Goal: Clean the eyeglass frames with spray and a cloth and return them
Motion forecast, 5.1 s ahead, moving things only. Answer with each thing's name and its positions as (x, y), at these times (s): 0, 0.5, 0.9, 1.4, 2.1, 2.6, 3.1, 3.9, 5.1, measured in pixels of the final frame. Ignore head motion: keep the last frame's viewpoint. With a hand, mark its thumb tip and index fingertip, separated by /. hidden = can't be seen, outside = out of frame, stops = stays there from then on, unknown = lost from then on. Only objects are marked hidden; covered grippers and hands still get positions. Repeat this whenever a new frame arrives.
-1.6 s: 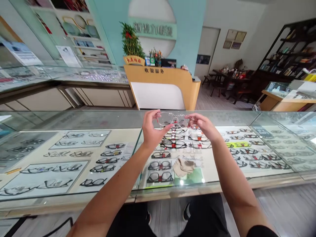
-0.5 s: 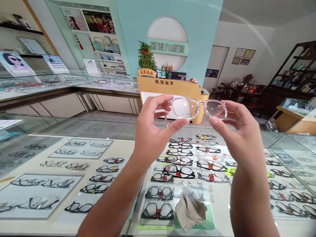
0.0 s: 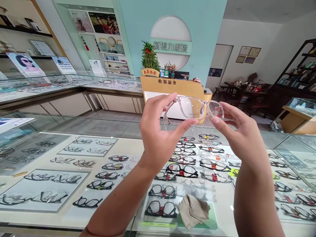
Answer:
clear-framed eyeglasses: (200, 109) (197, 107) (200, 103) (198, 103) (196, 102) (199, 102) (199, 102) (201, 104) (192, 108)
left hand: (197, 119)/(179, 96) (192, 115)/(179, 93) (184, 113)/(176, 93) (184, 113)/(174, 94) (188, 113)/(169, 89) (190, 114)/(171, 91) (188, 112)/(172, 95) (191, 114)/(173, 101) (196, 118)/(170, 101)
right hand: (211, 120)/(216, 103) (210, 120)/(216, 104) (212, 116)/(224, 94) (210, 117)/(221, 93) (213, 117)/(223, 94) (216, 116)/(221, 94) (217, 115)/(223, 97) (220, 115)/(225, 93) (210, 118)/(207, 102)

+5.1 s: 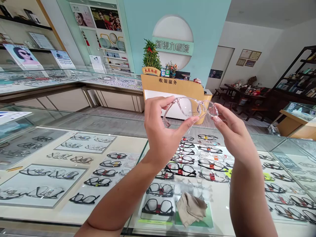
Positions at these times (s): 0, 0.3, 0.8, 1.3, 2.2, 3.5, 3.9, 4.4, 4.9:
clear-framed eyeglasses: (195, 108) (195, 108) (197, 103) (191, 103) (195, 107) (196, 110) (193, 114) (193, 115) (194, 109)
left hand: (199, 117)/(175, 100) (197, 117)/(175, 98) (188, 112)/(178, 97) (187, 111)/(169, 92) (192, 115)/(174, 93) (191, 116)/(178, 94) (196, 122)/(194, 101) (198, 127)/(196, 100) (192, 118)/(188, 111)
right hand: (212, 118)/(210, 103) (212, 117)/(209, 103) (211, 115)/(222, 97) (207, 116)/(219, 96) (233, 106)/(220, 102) (227, 110)/(218, 105) (206, 120)/(203, 120) (205, 123)/(203, 125) (205, 118)/(203, 120)

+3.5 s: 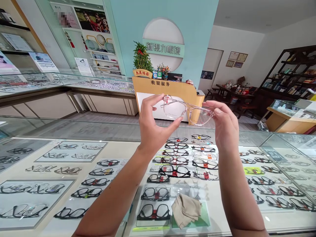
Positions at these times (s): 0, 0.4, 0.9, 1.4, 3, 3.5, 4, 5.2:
clear-framed eyeglasses: (188, 111) (185, 115) (184, 116) (186, 111) (175, 131) hidden hidden (177, 134)
left hand: (181, 118)/(166, 97) (186, 124)/(182, 103) (187, 128)/(183, 102) (180, 120)/(176, 114) (172, 131)/(173, 133) unknown
right hand: (213, 111)/(205, 106) (195, 121)/(192, 121) (194, 124)/(192, 127) (194, 120)/(192, 121) (184, 122)/(182, 127) (179, 124)/(178, 130) (192, 132)/(182, 128) (245, 215)/(241, 200)

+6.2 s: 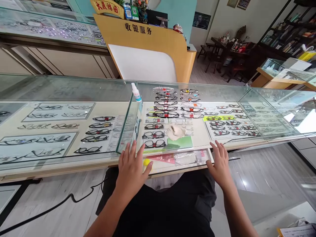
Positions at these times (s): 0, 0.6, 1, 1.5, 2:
black eyeglasses with yellow tag: (189, 91) (189, 91) (189, 91) (186, 89) (186, 84)
left hand: (150, 159)/(145, 145) (150, 164)/(144, 146) (148, 168)/(136, 151) stops
right hand: (211, 158)/(210, 143) (212, 165)/(208, 147) (204, 110)/(201, 105) (185, 90)/(186, 93) (191, 90)/(188, 90)

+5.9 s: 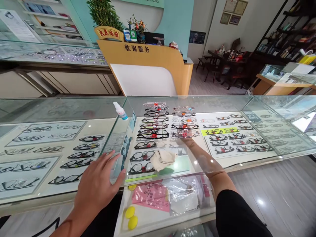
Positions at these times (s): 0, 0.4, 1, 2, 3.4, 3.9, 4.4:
thin brown-framed eyeglasses: (183, 109) (183, 109) (181, 109) (153, 231) hidden hidden hidden
left hand: (122, 168)/(120, 156) (122, 168)/(122, 157) (122, 169)/(121, 159) (128, 166)/(126, 153) (127, 161)/(118, 145) (127, 161)/(118, 145) (129, 159)/(119, 148)

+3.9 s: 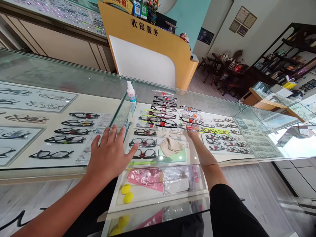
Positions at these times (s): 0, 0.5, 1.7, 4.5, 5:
dark eyeglasses with red tag: (190, 109) (190, 109) (188, 109) hidden (190, 132)

